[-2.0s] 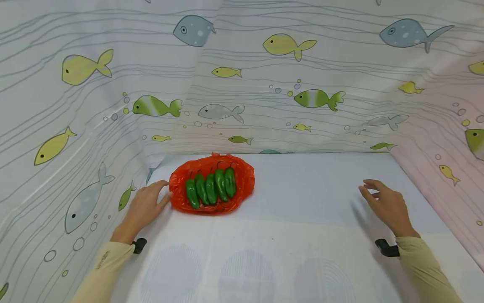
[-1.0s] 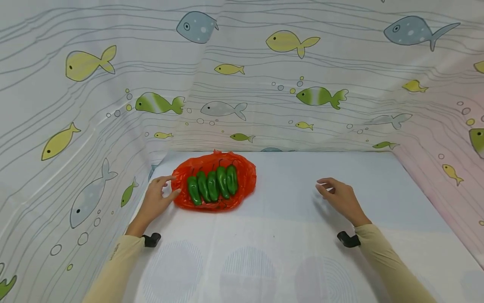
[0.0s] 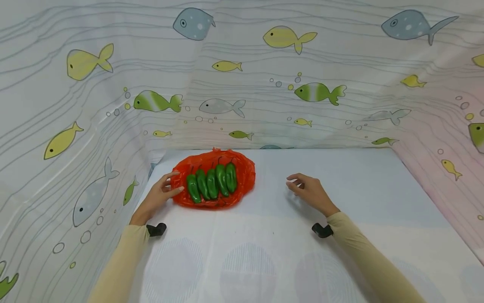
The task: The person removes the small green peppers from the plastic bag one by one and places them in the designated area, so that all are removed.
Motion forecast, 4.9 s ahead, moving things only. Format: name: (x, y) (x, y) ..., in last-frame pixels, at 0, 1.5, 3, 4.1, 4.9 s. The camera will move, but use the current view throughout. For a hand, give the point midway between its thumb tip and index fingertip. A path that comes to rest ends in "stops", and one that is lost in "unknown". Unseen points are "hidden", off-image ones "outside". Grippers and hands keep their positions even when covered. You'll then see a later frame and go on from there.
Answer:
right hand: (283, 182) (235, 175) (228, 169) (223, 174) (223, 177)

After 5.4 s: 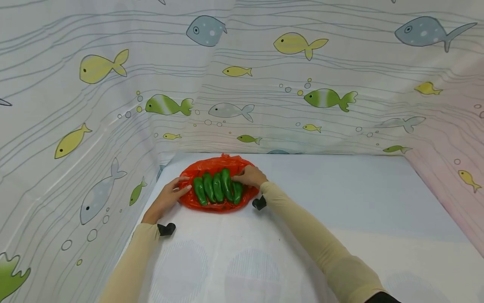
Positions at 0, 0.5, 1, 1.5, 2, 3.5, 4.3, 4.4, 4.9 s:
small green pepper: (237, 193) (239, 195) (242, 193) (244, 190) (248, 186) (278, 186) (290, 185) (290, 185) (294, 183)
right hand: (232, 183) (230, 187) (232, 179) (235, 173) (240, 171) (272, 170) (284, 169) (285, 168) (288, 167)

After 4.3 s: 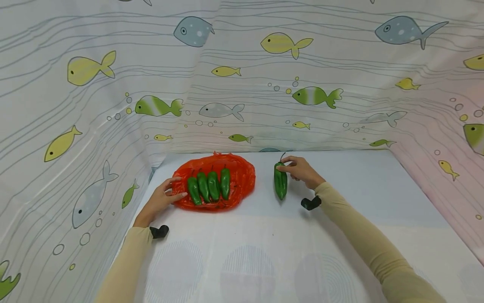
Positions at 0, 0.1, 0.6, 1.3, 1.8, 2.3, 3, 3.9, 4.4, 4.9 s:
small green pepper: (281, 181) (281, 181) (285, 180) (287, 179) (287, 178) stops
right hand: (275, 166) (276, 165) (279, 164) (281, 163) (281, 164) (283, 166) (287, 163) (271, 157) (260, 159) (246, 165)

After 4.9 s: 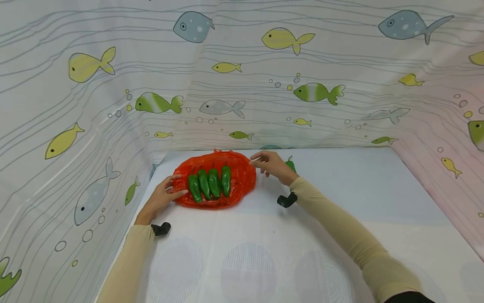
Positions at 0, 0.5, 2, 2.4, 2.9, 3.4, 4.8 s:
small green pepper: (226, 180) (226, 180) (225, 181) (225, 182) (226, 185) (224, 185) (237, 176)
right hand: (246, 162) (230, 168) (220, 170) (218, 170) (217, 175) (213, 170) (229, 161)

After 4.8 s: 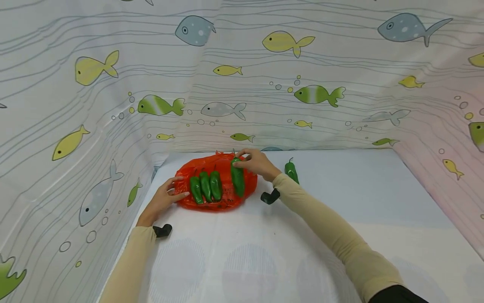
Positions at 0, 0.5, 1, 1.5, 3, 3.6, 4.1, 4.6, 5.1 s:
small green pepper: (238, 178) (248, 177) (264, 176) (280, 173) (305, 175) stops
right hand: (230, 162) (241, 160) (258, 159) (276, 156) (301, 161) (303, 163) (299, 157) (282, 154) (261, 160)

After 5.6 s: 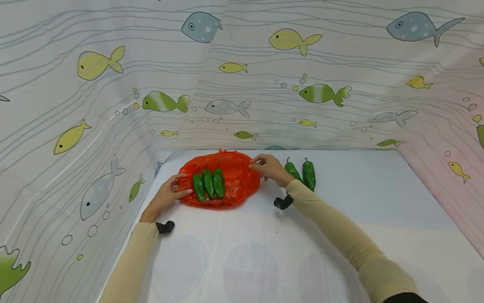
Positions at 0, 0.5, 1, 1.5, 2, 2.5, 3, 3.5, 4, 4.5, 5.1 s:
small green pepper: (219, 183) (219, 183) (219, 183) (219, 183) (219, 184) (218, 189) (220, 189) (220, 187) (220, 186) (226, 188) (228, 188)
right hand: (246, 166) (228, 172) (220, 173) (215, 173) (211, 174) (213, 179) (215, 176) (216, 174) (213, 172) (218, 174) (219, 174)

